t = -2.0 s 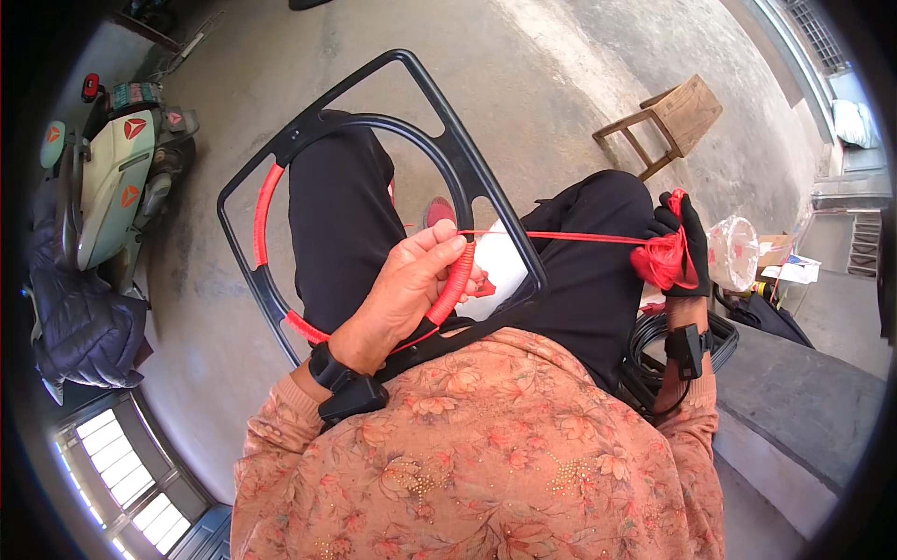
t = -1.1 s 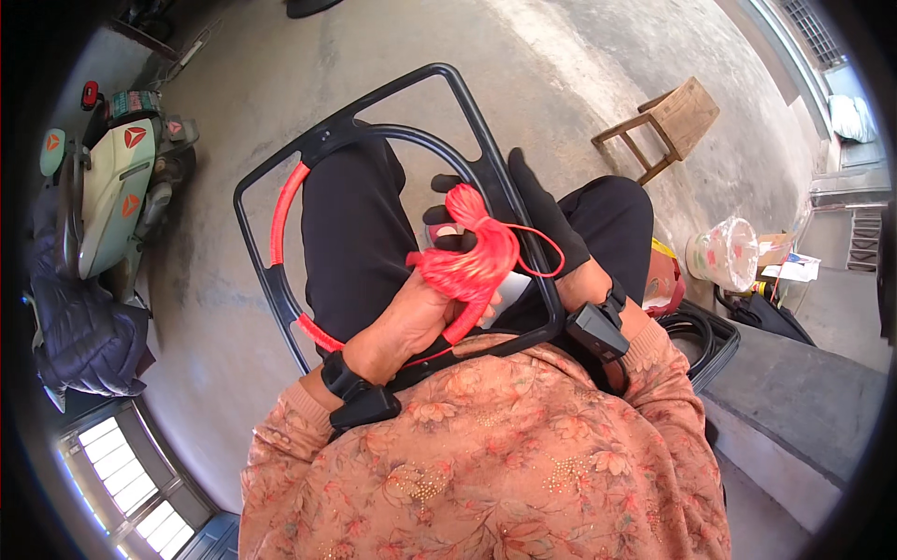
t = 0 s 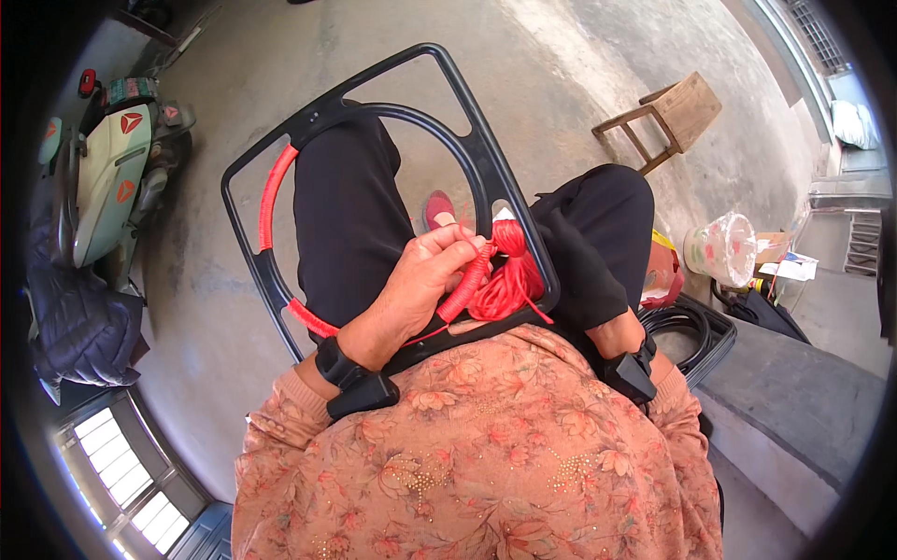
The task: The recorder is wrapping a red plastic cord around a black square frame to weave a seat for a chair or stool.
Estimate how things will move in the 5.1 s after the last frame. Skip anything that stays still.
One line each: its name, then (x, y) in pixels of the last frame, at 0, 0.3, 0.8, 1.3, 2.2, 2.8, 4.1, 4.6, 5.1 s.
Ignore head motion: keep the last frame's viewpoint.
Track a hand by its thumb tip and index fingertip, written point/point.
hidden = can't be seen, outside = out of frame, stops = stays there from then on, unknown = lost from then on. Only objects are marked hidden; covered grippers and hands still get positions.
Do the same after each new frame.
bundle of red plastic cord: (506, 274) (608, 239) (572, 195) (519, 231) (597, 227) (628, 262) (521, 291) (643, 260) (660, 214)
right hand: (537, 232)/(513, 234) (629, 195)/(617, 193) (579, 167)/(581, 158) (498, 189)/(477, 188) (633, 179)/(608, 175) (635, 220)/(618, 222) (519, 254)/(494, 240) (647, 200)/(628, 192) (672, 175)/(655, 165)

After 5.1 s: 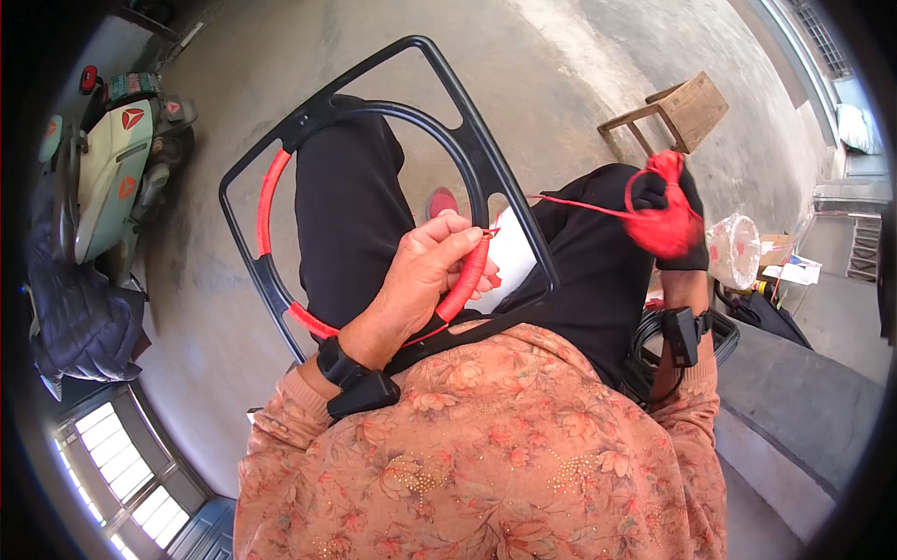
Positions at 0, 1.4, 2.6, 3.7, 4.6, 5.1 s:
black square frame with inner ring: (387, 206) (401, 212) (384, 207) (393, 210) (389, 206) (405, 209)
bundle of red plastic cord: (664, 214) (519, 249) (684, 233) (510, 255) (684, 252) (539, 142)
left hand: (471, 227)/(476, 236) (488, 255)/(497, 255) (462, 221)/(472, 232) (480, 248)/(486, 242) (472, 228)/(485, 244) (486, 244)/(493, 251)
right hand: (677, 176)/(660, 165) (519, 204)/(496, 199) (710, 197)/(694, 188) (508, 248)/(500, 236) (676, 240)/(663, 226) (539, 144)/(532, 140)

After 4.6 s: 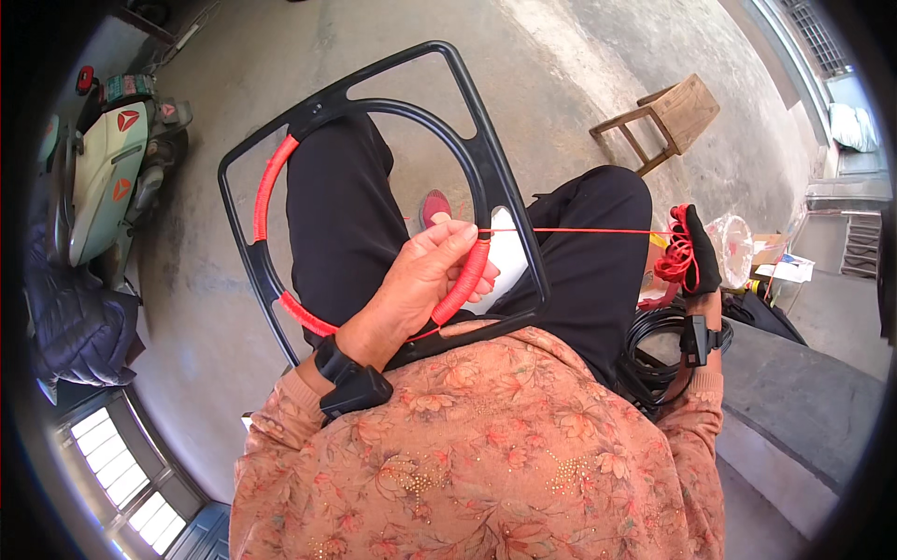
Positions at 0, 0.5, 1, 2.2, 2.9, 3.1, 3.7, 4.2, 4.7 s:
bundle of red plastic cord: (678, 252) (533, 144) (513, 243) (632, 228) (529, 235) (520, 260) (565, 239) (613, 273) (624, 261)
left hand: (467, 229)/(479, 245) (481, 245)/(488, 252) (483, 242)/(488, 245) (471, 230)/(479, 236) (486, 244)/(493, 248) (479, 240)/(487, 240) (476, 234)/(483, 245) (480, 229)/(501, 245) (484, 241)/(500, 253)
right hand: (670, 241)/(657, 227) (534, 146)/(527, 142) (502, 180)/(464, 191) (646, 195)/(632, 185) (499, 218)/(487, 192) (502, 251)/(494, 241) (596, 204)/(580, 198) (618, 223)/(613, 240) (650, 199)/(627, 212)

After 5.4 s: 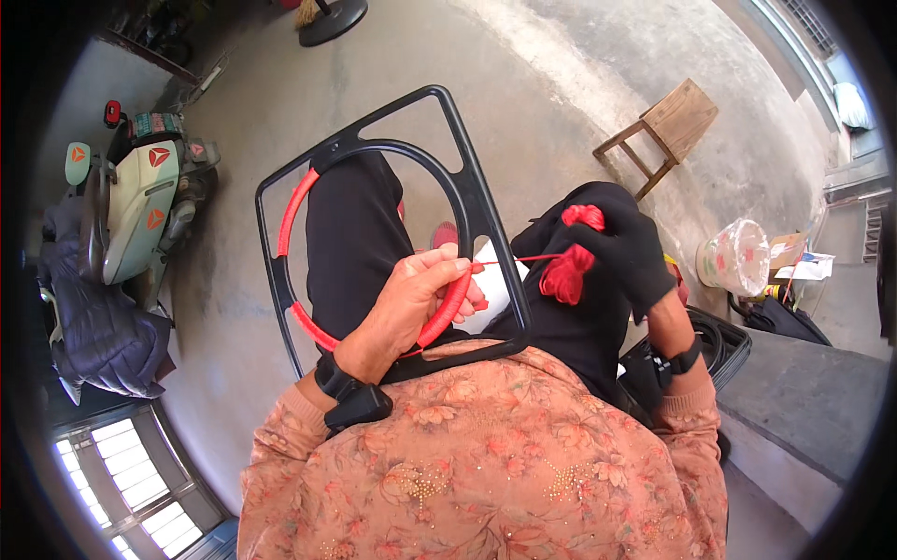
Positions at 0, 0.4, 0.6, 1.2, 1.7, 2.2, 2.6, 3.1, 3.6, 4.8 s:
black square frame with inner ring: (391, 241) (405, 240) (402, 244) (405, 245) (395, 247) (384, 251) (379, 247) (377, 251) (372, 242) (386, 247)
bundle of red plastic cord: (569, 260) (432, 252) (515, 270) (501, 312) (541, 291) (525, 239) (509, 244) (484, 251) (452, 259) (641, 224)
left hand: (464, 259)/(476, 270) (478, 272)/(494, 284) (479, 275)/(491, 280) (464, 259)/(470, 264) (454, 256)/(458, 266) (438, 256)/(449, 261) (452, 264)/(456, 271) (459, 265)/(462, 278) (377, 256)/(400, 265) (456, 262)/(465, 273)
right hand: (578, 228)/(579, 209) (488, 191)/(463, 200) (495, 204)/(455, 209) (502, 270)/(479, 266) (517, 264)/(507, 266) (415, 377)/(374, 339) (552, 535)/(523, 542) (654, 448)/(634, 443) (523, 242)/(522, 222) (670, 193)/(653, 191)

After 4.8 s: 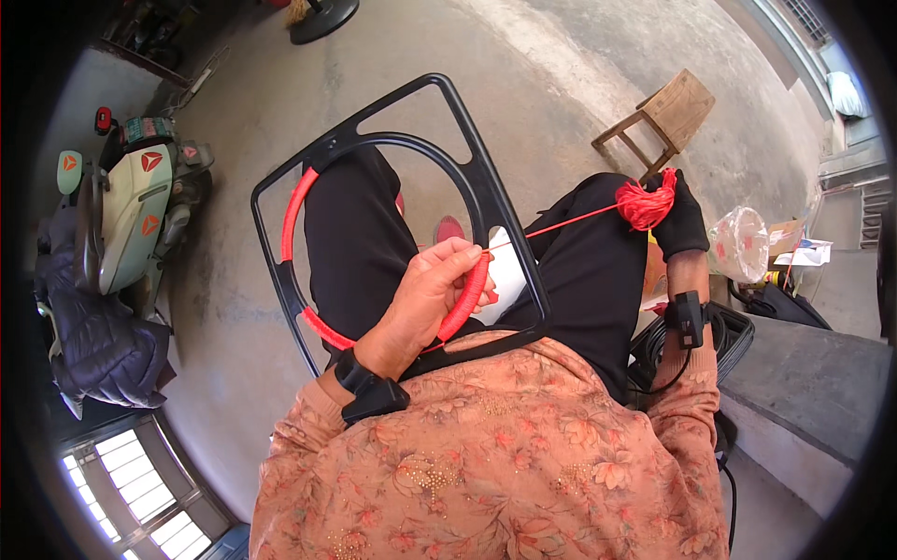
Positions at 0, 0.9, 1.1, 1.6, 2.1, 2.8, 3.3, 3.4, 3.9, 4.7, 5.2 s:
bundle of red plastic cord: (645, 203) (469, 257) (509, 258) (503, 290) (621, 240) (585, 226) (513, 258) (518, 254) (512, 309) (546, 173) (514, 246)
left hand: (471, 246)/(481, 257) (482, 262)/(501, 267) (488, 262)/(496, 259) (476, 247)/(482, 254) (466, 240)/(480, 252) (471, 249)/(484, 257) (487, 258)/(497, 261) (487, 264)/(496, 264) (479, 251)/(485, 255) (459, 253)/(461, 261) (461, 259)/(473, 261)
right hand: (674, 172)/(657, 170) (507, 181)/(466, 196) (491, 214)/(469, 206) (520, 268)/(495, 262) (637, 194)/(611, 192) (582, 195)/(590, 176) (502, 180)/(459, 192) (505, 190)/(462, 201) (516, 270)/(506, 263) (553, 185)/(565, 177) (502, 199)/(461, 207)

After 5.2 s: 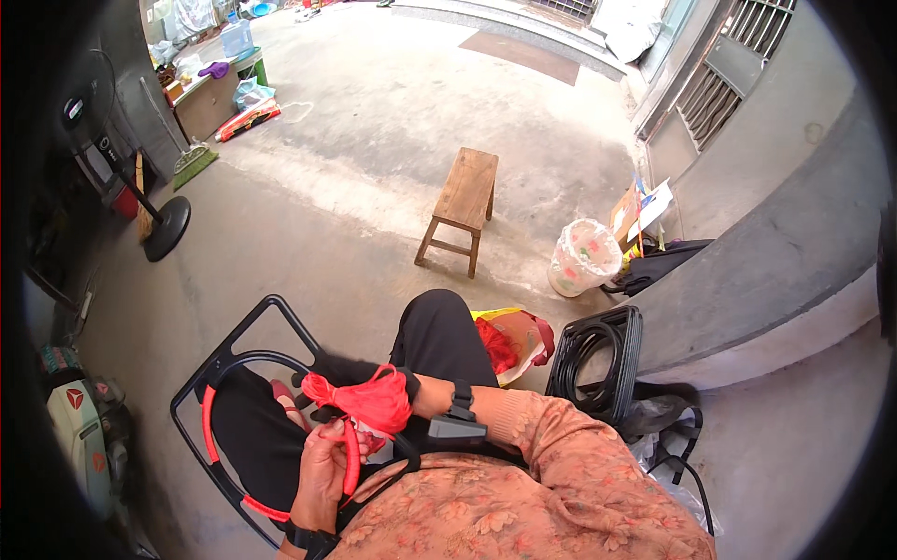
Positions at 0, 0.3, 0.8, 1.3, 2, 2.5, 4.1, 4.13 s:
bundle of red plastic cord: (360, 399) (390, 440) (424, 396) (416, 388) (440, 313) (334, 411) (369, 422) (367, 423)
left hand: (335, 424)/(346, 421) (342, 417)/(348, 406) (337, 410)/(347, 412) (332, 402)/(350, 404) (329, 404)/(346, 407) (341, 418)/(360, 414) (332, 406)/(341, 406) (331, 406)/(340, 407)
right hand: (325, 375)/(306, 392) (369, 431)/(368, 420) (405, 379)/(392, 381) (407, 348)/(394, 355) (447, 280)/(444, 271) (322, 344)/(312, 373) (383, 405)/(370, 402) (383, 404)/(369, 401)

